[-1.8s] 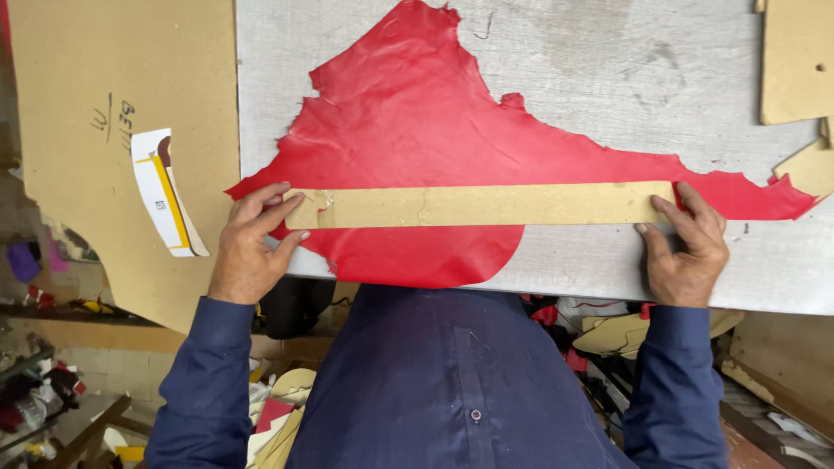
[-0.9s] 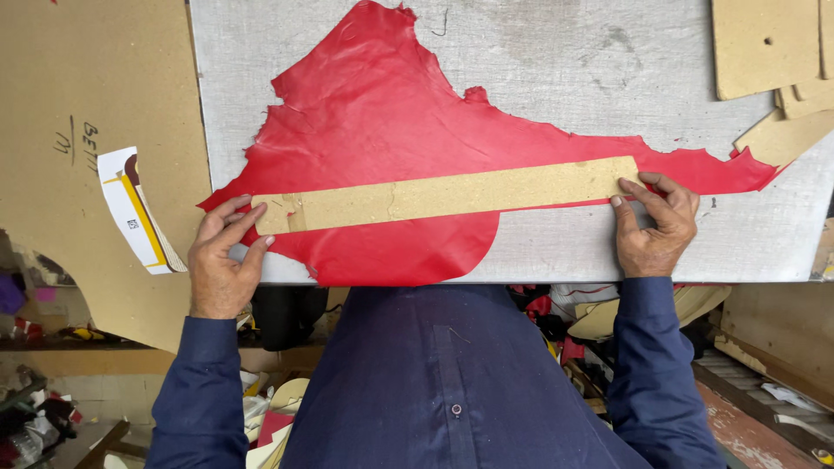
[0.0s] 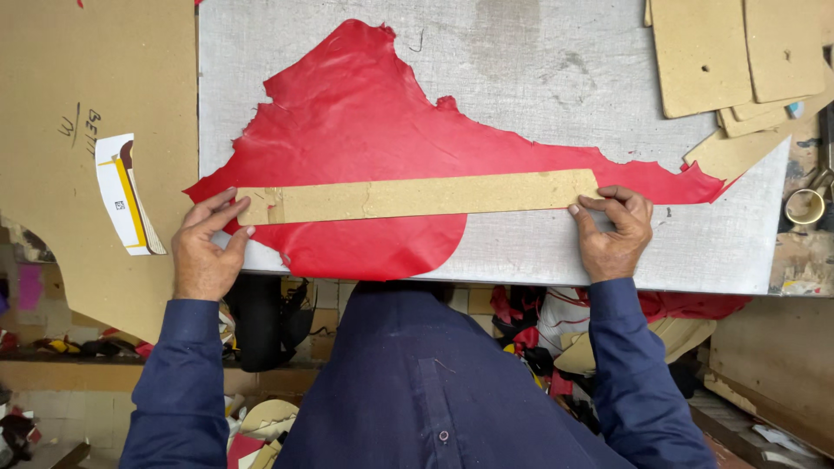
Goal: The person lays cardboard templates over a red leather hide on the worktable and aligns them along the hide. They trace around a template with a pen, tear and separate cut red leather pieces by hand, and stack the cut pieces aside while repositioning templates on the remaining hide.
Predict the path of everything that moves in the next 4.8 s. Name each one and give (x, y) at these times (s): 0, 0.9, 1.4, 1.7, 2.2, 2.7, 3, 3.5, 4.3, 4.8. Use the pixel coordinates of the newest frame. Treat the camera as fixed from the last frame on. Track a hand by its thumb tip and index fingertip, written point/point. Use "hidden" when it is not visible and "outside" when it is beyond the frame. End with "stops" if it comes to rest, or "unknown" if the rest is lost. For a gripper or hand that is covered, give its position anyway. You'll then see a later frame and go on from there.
long narrow cardboard strip template: (417, 197) (440, 200) (453, 212) (438, 206) (424, 204) (428, 202) (427, 203) (418, 203) (407, 208) (406, 211)
right hand: (572, 210)/(582, 203) (577, 220)/(582, 213) (594, 227)/(591, 231) (580, 235)/(591, 222) (578, 219)/(581, 210) (573, 213)/(579, 204) (574, 218)/(579, 210) (574, 216)/(579, 205) (559, 170)/(572, 162) (564, 154)/(574, 157)

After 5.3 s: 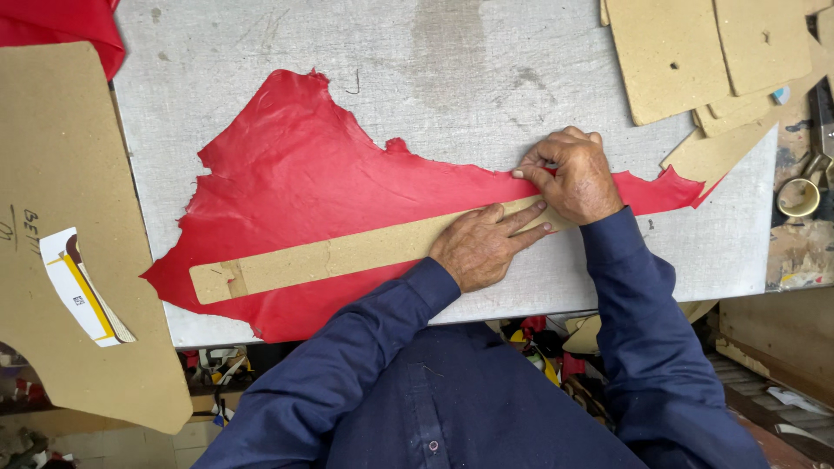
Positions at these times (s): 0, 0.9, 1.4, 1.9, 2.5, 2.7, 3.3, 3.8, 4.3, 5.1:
long narrow cardboard strip template: (378, 248) (393, 239) (412, 231) (384, 242) (387, 240) (388, 241) (386, 245) (384, 244) (390, 246) (373, 260)
left hand: (506, 247)/(549, 226) (514, 240)/(556, 221) (415, 255)/(423, 229) (227, 305)/(214, 279) (225, 300)/(213, 276) (224, 303)/(214, 279) (238, 303)/(219, 282) (379, 280)/(396, 249) (383, 280)/(389, 250) (395, 297)/(384, 258)
right hand: (519, 171)/(528, 168) (514, 165)/(523, 171) (534, 218)/(540, 213) (564, 230)/(555, 217) (551, 227)/(553, 213) (549, 229)/(552, 216) (549, 228)/(563, 199) (552, 224)/(558, 185) (477, 242)/(470, 209) (272, 275)/(240, 265)

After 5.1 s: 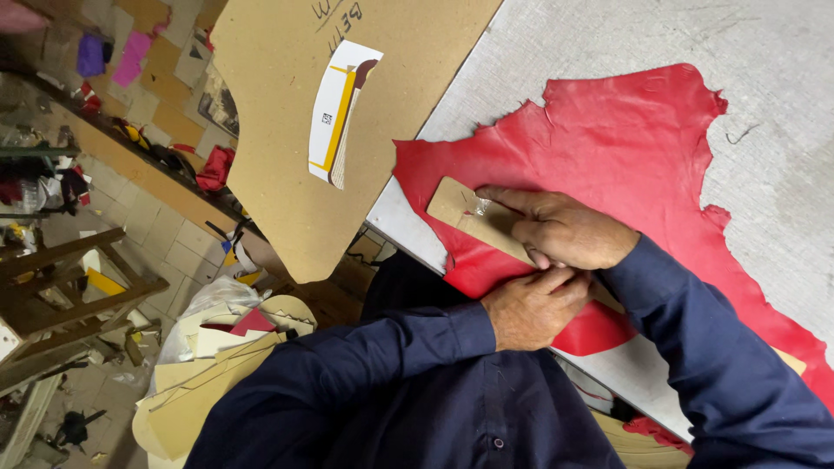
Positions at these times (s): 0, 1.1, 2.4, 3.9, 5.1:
long narrow cardboard strip template: (606, 289) (634, 339) (641, 292) (527, 219) (631, 231)
left hand: (565, 319)/(588, 283) (499, 379)/(504, 369) (464, 200)/(466, 166) (444, 146)/(433, 102) (632, 217)/(700, 235)
right hand: (521, 236)/(478, 195) (645, 361)/(654, 345) (795, 409)/(801, 379) (665, 382)/(663, 357) (771, 341)/outside

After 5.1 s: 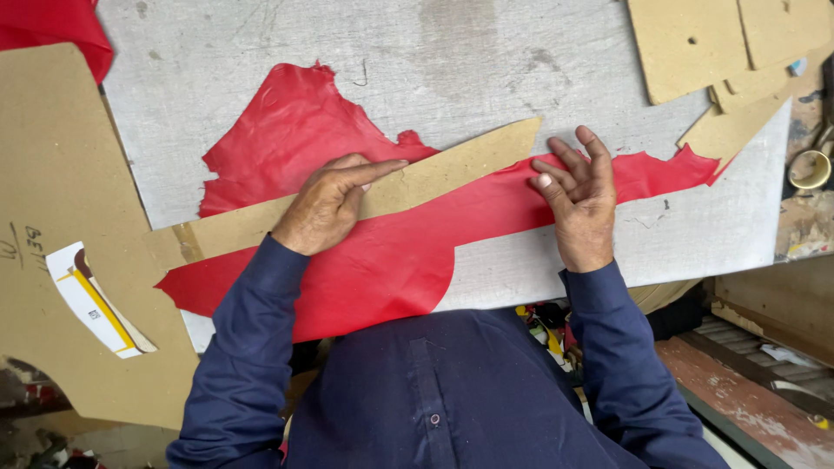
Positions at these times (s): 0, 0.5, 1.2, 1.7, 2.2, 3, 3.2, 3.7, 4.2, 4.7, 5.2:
long narrow cardboard strip template: (358, 202) (370, 192) (371, 192) (371, 191) (373, 190) (352, 207) (370, 226) (367, 245) (379, 192) (370, 194) (365, 192)
left hand: (355, 190)/(402, 164) (447, 341)/(461, 345) (378, 440)/(389, 455) (376, 457)/(395, 466) outside (197, 267)/(169, 233) (183, 269)/(180, 260) (178, 265)/(178, 251) (203, 226)/(187, 203) (199, 220)/(183, 203) (196, 222)/(185, 209)
right hand: (543, 178)/(580, 131) (529, 154)/(554, 117) (533, 152)/(544, 124) (535, 154)/(543, 126) (538, 149)/(549, 130) (538, 163)/(553, 150) (552, 193)/(564, 197) (561, 206)/(575, 202) (573, 155)/(589, 129) (566, 156)/(579, 134) (560, 155)/(574, 132)

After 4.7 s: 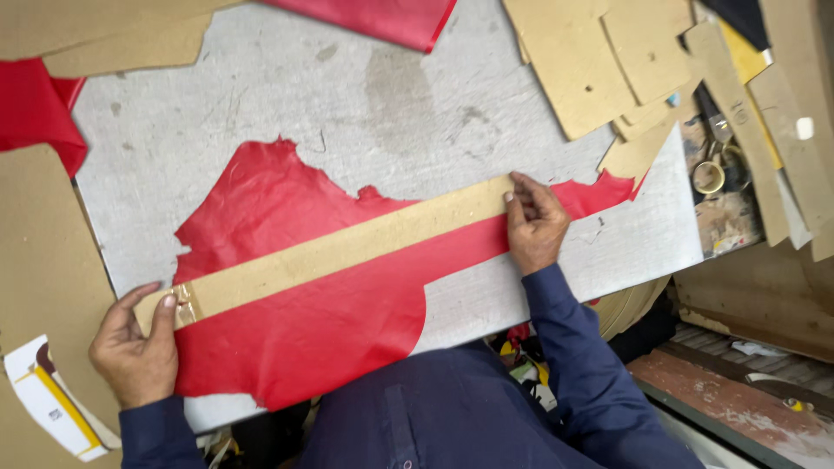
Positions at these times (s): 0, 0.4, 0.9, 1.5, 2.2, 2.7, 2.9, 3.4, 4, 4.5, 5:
long narrow cardboard strip template: (339, 250) (334, 249) (335, 251) (346, 247) (354, 241) (348, 244) (349, 245) (361, 243) (468, 44) (500, 87) (463, 116)
wide cardboard template marked BETIT: (563, 52) (563, 52) (563, 52) (563, 52) (563, 52) (563, 52) (563, 52) (563, 52) (563, 52) outside (481, 6)
long plain cardboard template with hole: (641, 39) (641, 39) (641, 39) (641, 39) (641, 39) (641, 39) (641, 39) (641, 39) outside outside outside
left hand: (170, 298)/(154, 283) (168, 301)/(156, 289) (165, 301)/(154, 291) (260, 285)/(224, 320) outside unknown
right hand: (510, 195)/(516, 175) (504, 195)/(511, 174) (501, 196)/(510, 177) (501, 193)/(508, 176) (501, 192)/(510, 176) (501, 199)/(508, 178) (501, 200)/(509, 176) (511, 192)/(506, 174) (612, 94)/(678, 31) (625, 89)/(649, 38) (572, 127)/(574, 68)

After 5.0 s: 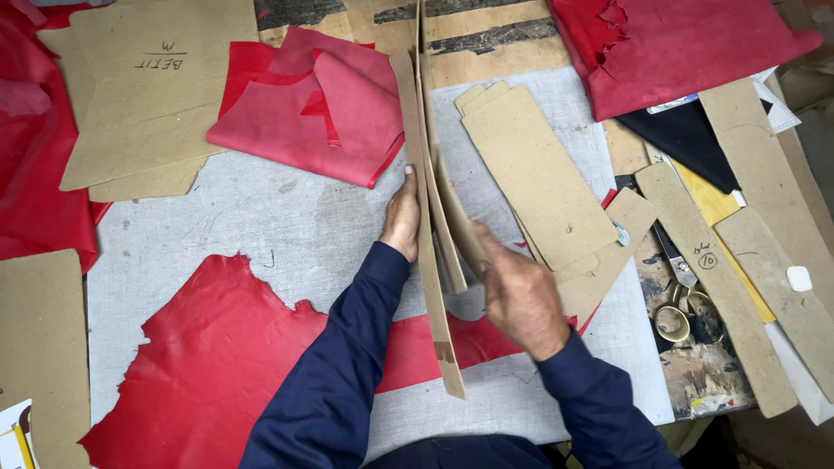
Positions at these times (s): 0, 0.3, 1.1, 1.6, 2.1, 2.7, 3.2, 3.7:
long narrow cardboard strip template: (425, 234) (409, 284) (485, 197) (407, 201) (395, 279) (399, 280) (400, 288) (434, 201)
wide cardboard template marked BETIT: (430, 150) (393, 142) (523, 182) (431, 156) (397, 129) (398, 128) (403, 125) (466, 122)
long plain cardboard template with hole: (446, 176) (448, 141) (463, 156) (471, 165) (471, 165) (473, 146) (456, 148) (475, 283)
short rectangular cardboard template: (541, 179) (541, 179) (585, 199) (569, 175) (568, 185) stops
left hand: (404, 169)/(428, 180) (399, 173)/(427, 160) (483, 151)/(492, 154) (408, 158)/(435, 146) (397, 149)/(440, 159) (399, 151)/(440, 157) (388, 144)/(426, 141) (453, 152)/(437, 162)
right hand: (495, 268)/(481, 221) (498, 253)/(489, 203) (596, 228)/(608, 211) (607, 233)/(634, 213) (490, 192)/(541, 145) (476, 200)/(505, 164) (489, 195)/(530, 139) (490, 243)/(509, 197)

